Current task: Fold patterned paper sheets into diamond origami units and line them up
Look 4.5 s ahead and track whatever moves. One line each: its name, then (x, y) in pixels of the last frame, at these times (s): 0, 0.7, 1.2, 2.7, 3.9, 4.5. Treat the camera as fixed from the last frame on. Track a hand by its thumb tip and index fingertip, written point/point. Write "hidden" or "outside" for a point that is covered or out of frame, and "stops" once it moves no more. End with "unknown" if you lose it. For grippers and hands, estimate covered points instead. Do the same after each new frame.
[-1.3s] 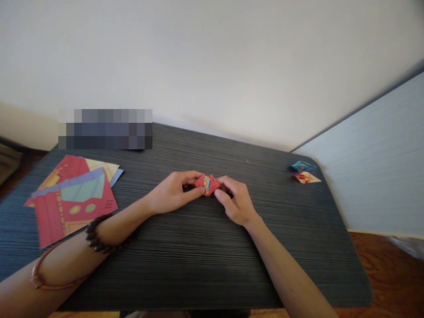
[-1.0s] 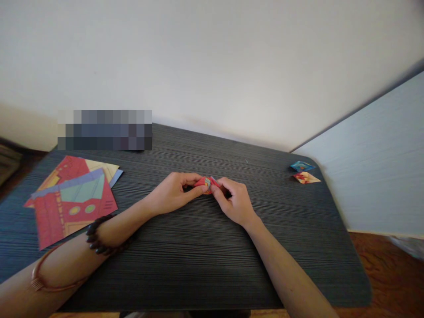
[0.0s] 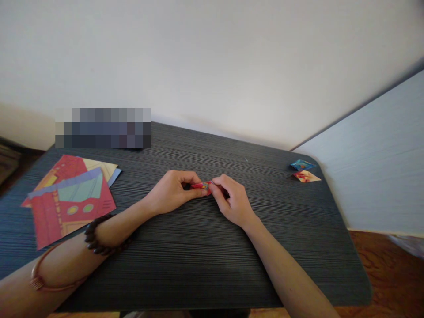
red patterned origami unit: (204, 187) (204, 190) (205, 188) (209, 177) (207, 176) (208, 181)
left hand: (209, 191)/(201, 194) (207, 183)/(204, 188) (209, 193)/(202, 196) (197, 169)/(199, 166) (201, 180)/(197, 180) (202, 182)/(197, 182)
right hand: (212, 188)/(210, 190) (211, 189)/(210, 193) (212, 189)/(210, 188) (225, 176)/(224, 175) (220, 182)/(217, 176) (216, 183)/(214, 184)

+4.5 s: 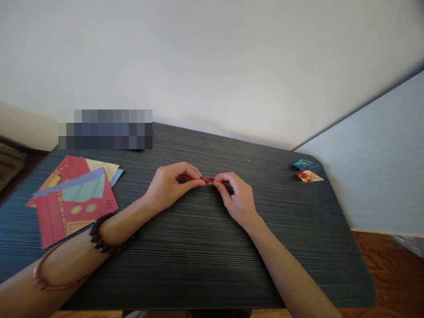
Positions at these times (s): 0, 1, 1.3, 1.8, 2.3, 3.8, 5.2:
left hand: (204, 182)/(198, 182) (204, 185)/(201, 184) (204, 187)/(201, 188) (200, 188)/(200, 188) (202, 186)/(199, 186) (203, 188)/(207, 187) (201, 181)/(205, 183)
right hand: (218, 183)/(215, 184) (214, 186)/(212, 187) (211, 188)/(212, 188) (212, 188)/(213, 186) (212, 191)/(207, 181) (213, 188)/(214, 187) (222, 181)/(217, 176)

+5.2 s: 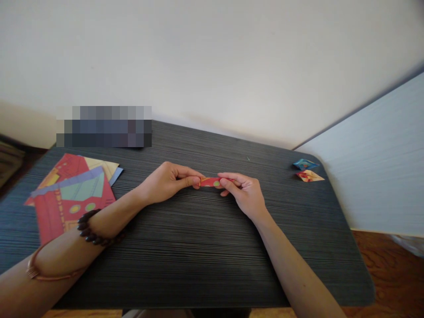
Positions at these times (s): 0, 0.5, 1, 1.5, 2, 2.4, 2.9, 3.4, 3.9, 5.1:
left hand: (201, 180)/(204, 182) (199, 178)/(205, 179) (203, 187)/(204, 184) (198, 187)/(212, 184) (199, 189)/(211, 185) (199, 180)/(208, 189) (200, 179)/(203, 179) (198, 183)/(201, 180) (198, 185)/(203, 185) (203, 187)/(203, 185)
right hand: (222, 180)/(217, 175) (227, 177)/(217, 168) (216, 184)/(211, 177) (223, 180)/(212, 187) (222, 180)/(217, 182) (221, 181)/(218, 179) (221, 185)/(221, 179) (225, 186)/(219, 186) (218, 186)/(214, 187) (213, 189)/(209, 186)

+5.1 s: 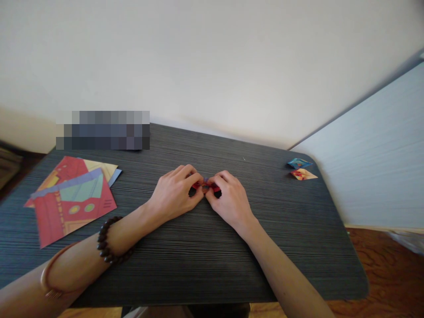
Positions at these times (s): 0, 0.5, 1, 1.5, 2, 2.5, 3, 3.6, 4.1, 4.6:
red patterned origami unit: (205, 186) (205, 185) (205, 183) (206, 180) (205, 181) (207, 177) (206, 181) (203, 179) stops
left hand: (200, 187)/(201, 185) (201, 186)/(202, 184) (201, 186)/(202, 179) (195, 180)/(197, 176) (196, 179)/(200, 179) (195, 177)/(198, 175) (196, 180)/(195, 180) (195, 182)/(203, 177) (197, 183)/(203, 182) (199, 182)/(200, 167)
right hand: (211, 189)/(207, 185) (210, 188)/(206, 186) (211, 186)/(207, 184) (217, 187)/(216, 180) (216, 183)/(214, 184) (222, 181)/(220, 176) (221, 182)/(218, 183) (218, 184)/(216, 185) (217, 184)/(213, 184) (219, 181)/(217, 180)

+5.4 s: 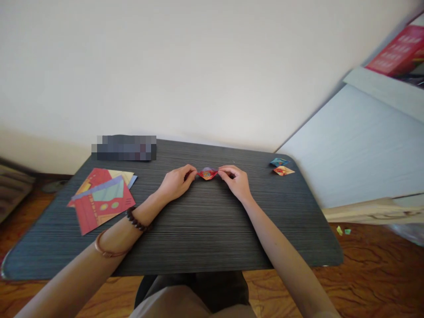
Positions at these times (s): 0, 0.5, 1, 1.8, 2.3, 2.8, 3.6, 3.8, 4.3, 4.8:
red patterned origami unit: (207, 173) (261, 186) (284, 180) stops
red paper sheet with green and lavender pattern: (103, 203) (103, 203) (103, 203) (103, 203) (105, 200) (102, 202) (179, 175) (205, 179) (206, 172) (206, 180)
left hand: (196, 174)/(196, 175) (204, 185)/(207, 185) (213, 187)/(215, 183) (200, 191)/(204, 178) (127, 208)/(122, 194) (106, 215)/(120, 198) (169, 189)/(180, 183) (198, 191)/(206, 187) (199, 173)/(202, 172) (200, 180)/(196, 170)
right hand: (220, 172)/(218, 172) (276, 188)/(273, 184) (298, 184)/(301, 180) (218, 180)/(217, 175) (200, 185)/(198, 177) (200, 186)/(198, 177) (210, 179)/(206, 173) (225, 176)/(221, 172) (217, 177)/(218, 175) (218, 175)/(218, 175)

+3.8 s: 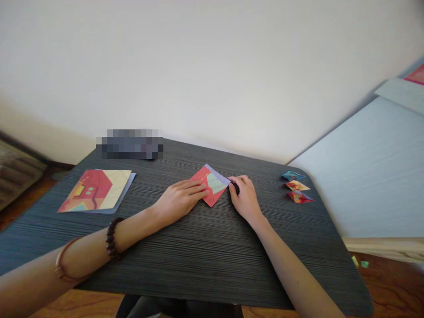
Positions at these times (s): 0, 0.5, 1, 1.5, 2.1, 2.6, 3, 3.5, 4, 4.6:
red paper sheet with green and lavender pattern: (209, 185) (212, 177) (211, 186) (210, 188) (206, 192) (207, 194) (207, 196) stops
left hand: (201, 197)/(210, 194) (204, 178)/(208, 177) (204, 186)/(201, 174) (199, 186)/(199, 167) (192, 185)/(200, 178) (191, 188)/(200, 183) (191, 189)/(202, 180) (190, 189)/(201, 182) (188, 191)/(202, 181) (192, 192)/(202, 186)
right hand: (232, 184)/(227, 179) (223, 184)/(224, 182) (224, 182)/(224, 183) (223, 187)/(213, 176) (222, 197)/(206, 192) (222, 199)/(206, 192) (223, 200)/(205, 197) stops

